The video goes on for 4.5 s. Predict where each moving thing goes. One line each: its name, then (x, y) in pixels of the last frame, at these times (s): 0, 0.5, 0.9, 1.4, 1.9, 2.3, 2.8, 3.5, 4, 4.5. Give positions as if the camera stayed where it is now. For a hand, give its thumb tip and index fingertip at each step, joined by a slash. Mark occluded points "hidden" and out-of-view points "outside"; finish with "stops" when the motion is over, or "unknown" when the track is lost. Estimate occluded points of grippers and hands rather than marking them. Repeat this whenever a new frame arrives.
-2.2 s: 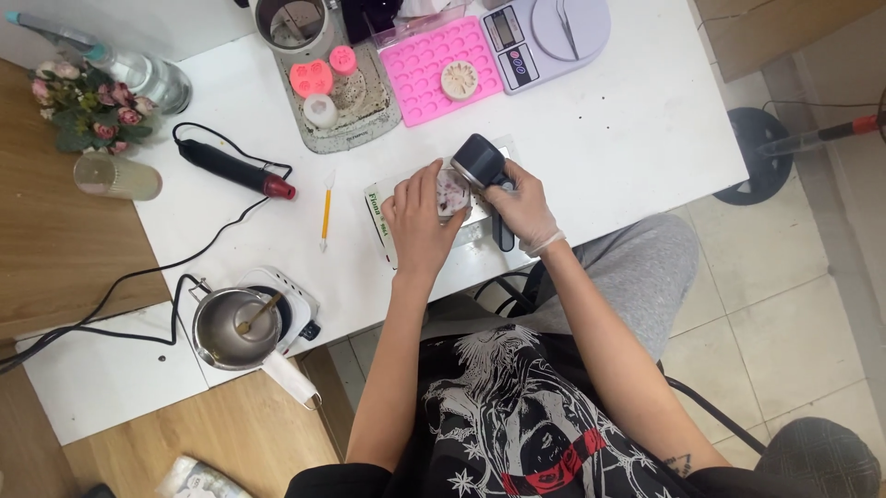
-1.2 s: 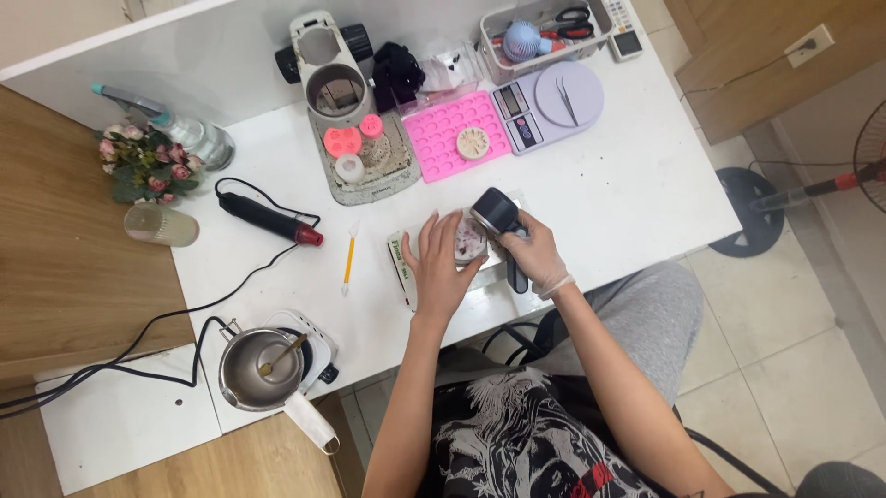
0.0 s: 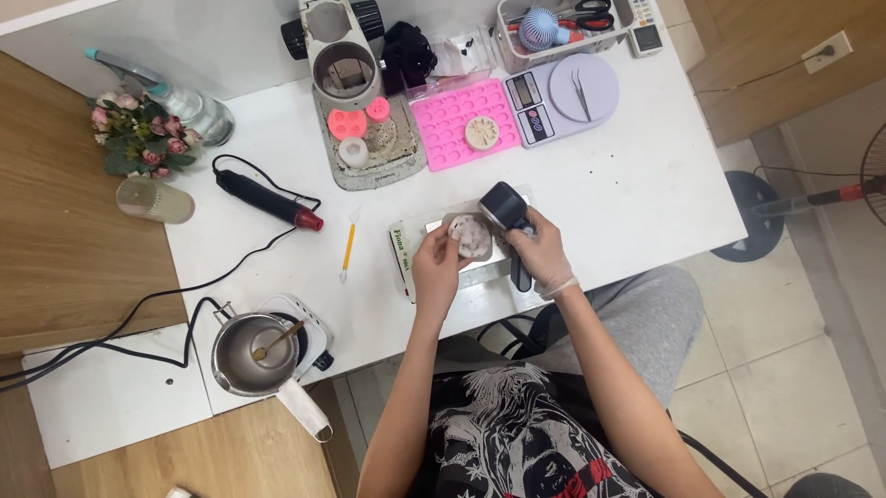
left hand: (454, 236)/(454, 225) (471, 259)/(447, 221) (486, 266)/(463, 226) (480, 266)/(461, 226) (484, 268)/(453, 223) (444, 251)/(443, 239) (488, 260)/(432, 211) (485, 244)/(427, 199) (486, 248)/(441, 192) (490, 251)/(439, 201)

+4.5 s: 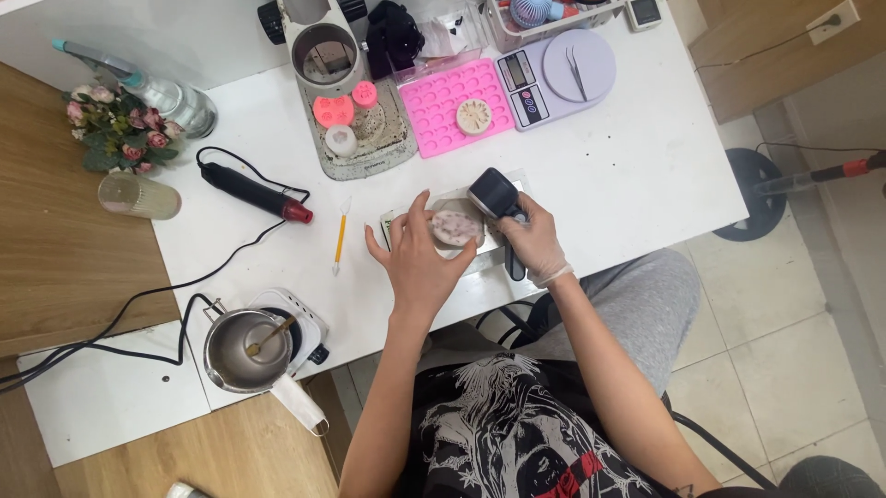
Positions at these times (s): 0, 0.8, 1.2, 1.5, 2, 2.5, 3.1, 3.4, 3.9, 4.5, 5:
left hand: (480, 243)/(424, 193) (473, 251)/(420, 207) (468, 250)/(410, 201) (468, 247)/(416, 199) (470, 246)/(421, 194) (473, 248)/(436, 203) (466, 247)/(432, 210) (473, 245)/(434, 209) (475, 245)/(436, 204) stops

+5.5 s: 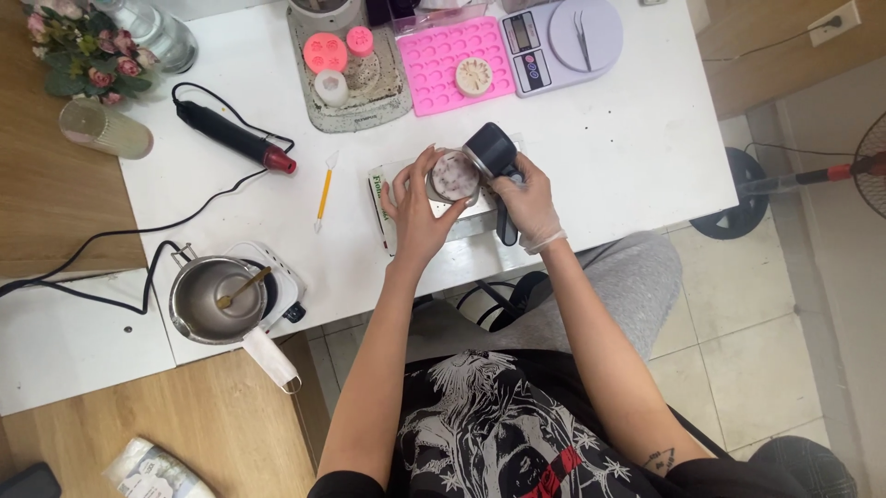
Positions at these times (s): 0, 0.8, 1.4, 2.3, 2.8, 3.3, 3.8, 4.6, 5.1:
left hand: (471, 204)/(430, 148) (475, 205)/(421, 139) (475, 203)/(418, 135) (471, 200)/(418, 132) (468, 201)/(418, 133) (469, 199)/(417, 134) (471, 200)/(422, 136) (472, 203)/(422, 144) (469, 203)/(423, 146)

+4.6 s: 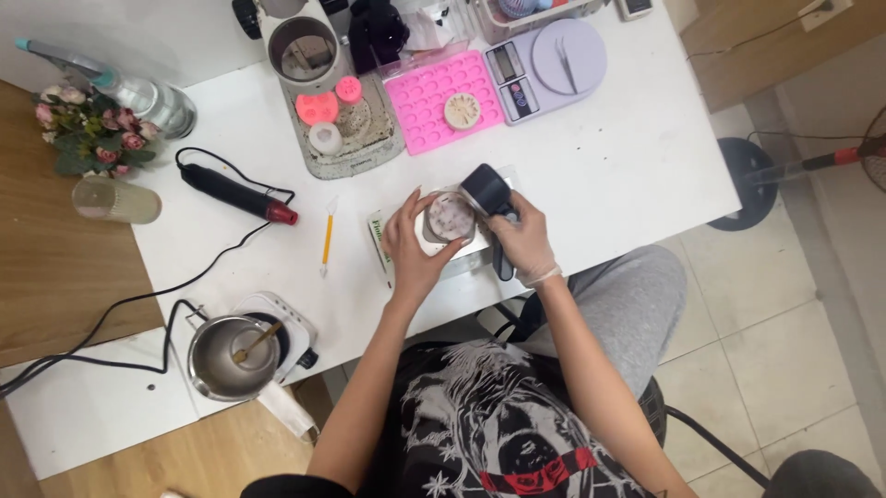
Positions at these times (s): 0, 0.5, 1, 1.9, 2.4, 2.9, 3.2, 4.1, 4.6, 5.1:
left hand: (467, 245)/(413, 194) (464, 246)/(415, 195) (464, 246)/(422, 197) (471, 251)/(424, 194) (473, 243)/(419, 189) (473, 244)/(426, 185) (475, 247)/(422, 190) (469, 247)/(423, 194) (471, 242)/(429, 184) (470, 242)/(425, 187)

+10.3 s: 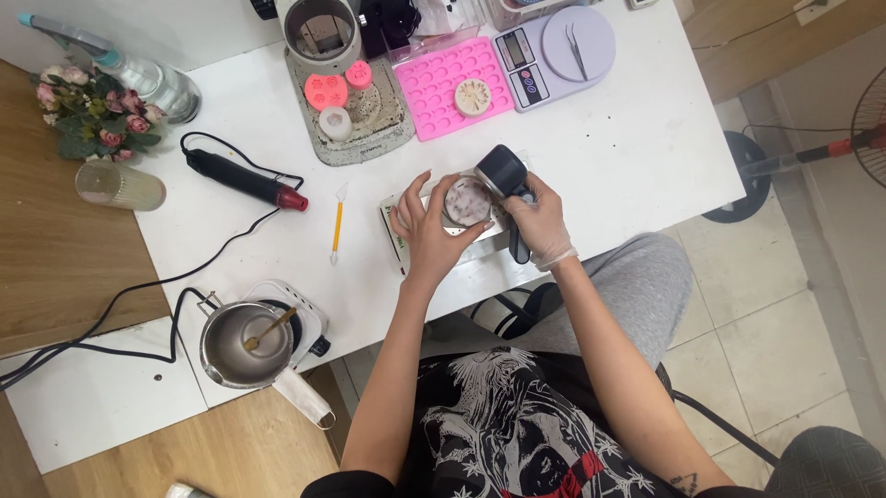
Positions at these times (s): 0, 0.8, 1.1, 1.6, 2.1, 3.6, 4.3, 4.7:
round white and purple wax piece in a mold: (468, 202) (468, 203) (472, 203) (463, 200) (371, 182) (457, 203) stops
left hand: (491, 229)/(454, 181) (488, 234)/(456, 180) (491, 229)/(463, 182) (482, 219)/(455, 180) (340, 194)/(396, 165) (477, 221)/(442, 179) (450, 203)/(438, 172) (450, 182)/(452, 172)

